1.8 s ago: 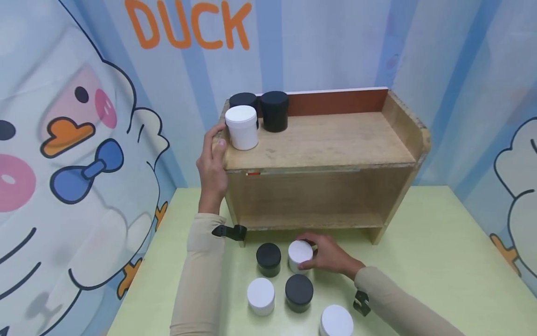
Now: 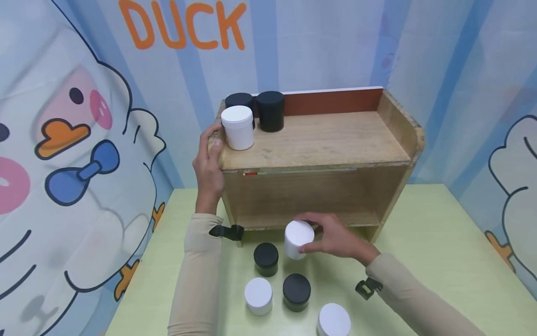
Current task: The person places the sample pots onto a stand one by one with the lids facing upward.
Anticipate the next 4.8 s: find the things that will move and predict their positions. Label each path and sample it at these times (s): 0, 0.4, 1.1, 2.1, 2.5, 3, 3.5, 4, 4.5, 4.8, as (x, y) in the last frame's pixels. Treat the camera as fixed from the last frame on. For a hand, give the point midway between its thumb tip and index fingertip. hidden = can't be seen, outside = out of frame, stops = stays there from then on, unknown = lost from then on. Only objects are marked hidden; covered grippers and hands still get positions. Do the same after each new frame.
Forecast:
white lidded sample pot: (299, 239) (298, 231) (299, 218) (285, 181) (278, 143) (280, 128) (276, 128) stops
right hand: (293, 231) (293, 223) (294, 210) (280, 174) (274, 139) (273, 122) (269, 121) (269, 120) (277, 108) (294, 87)

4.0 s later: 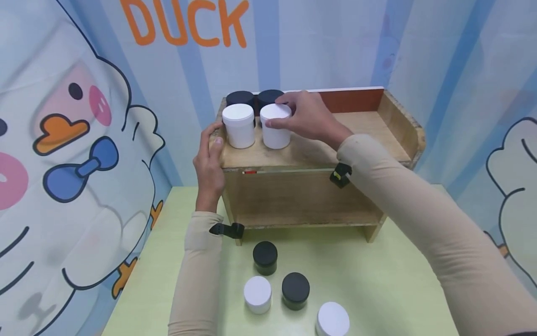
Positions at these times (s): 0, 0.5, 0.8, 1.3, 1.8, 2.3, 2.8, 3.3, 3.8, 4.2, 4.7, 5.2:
white lidded sample pot: (258, 294) (258, 294) (258, 294) (258, 294) (258, 294) (258, 294) (258, 294) (258, 294) (257, 295) (257, 294) (257, 286) (266, 262)
right hand: (270, 118) (279, 107) (296, 86) (298, 103) (284, 180) (272, 228) (261, 260) (258, 276) (257, 284) (257, 284) (255, 277) (263, 253)

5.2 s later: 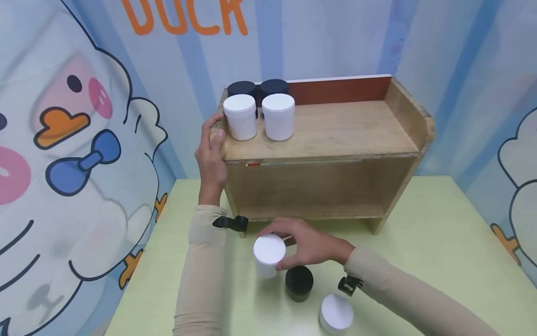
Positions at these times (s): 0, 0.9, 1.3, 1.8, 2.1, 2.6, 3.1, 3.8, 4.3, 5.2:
white lidded sample pot: (269, 256) (287, 205) (295, 181) (299, 156) (304, 148) (309, 138) (312, 133) (319, 125) (318, 119) (317, 113)
right hand: (266, 247) (284, 196) (292, 173) (297, 147) (302, 140) (305, 130) (308, 125) (311, 117) (311, 112) (311, 106)

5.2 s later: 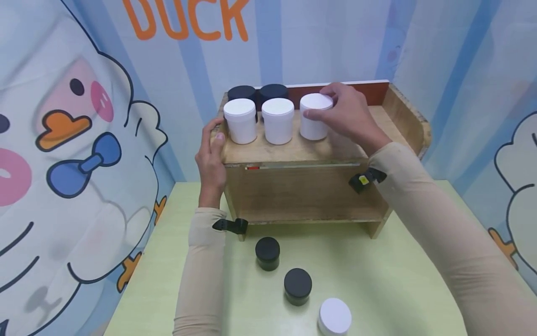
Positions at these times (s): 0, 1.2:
white lidded sample pot: (315, 117) (304, 104)
right hand: (310, 110) (298, 107)

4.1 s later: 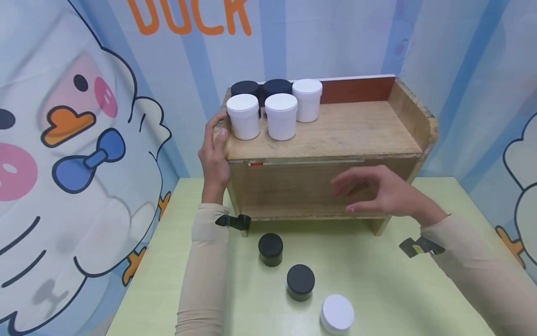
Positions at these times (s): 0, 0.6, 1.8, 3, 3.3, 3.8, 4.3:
right hand: (334, 195) (327, 224) (331, 270) (334, 299) (332, 300) (328, 300) (326, 301)

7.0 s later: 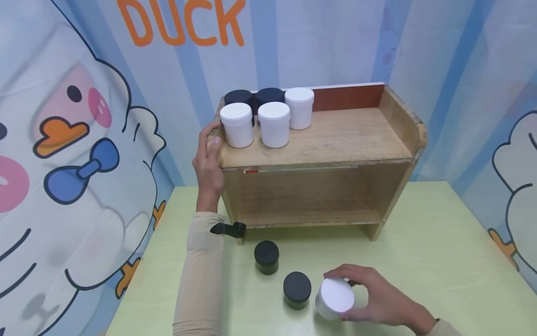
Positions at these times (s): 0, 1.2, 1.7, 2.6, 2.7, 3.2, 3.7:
white lidded sample pot: (335, 299) (325, 279) (324, 268) (328, 255) (329, 253) (330, 243) (330, 234)
right hand: (327, 286) (320, 268) (319, 257) (323, 246) (324, 245) (325, 235) (325, 225)

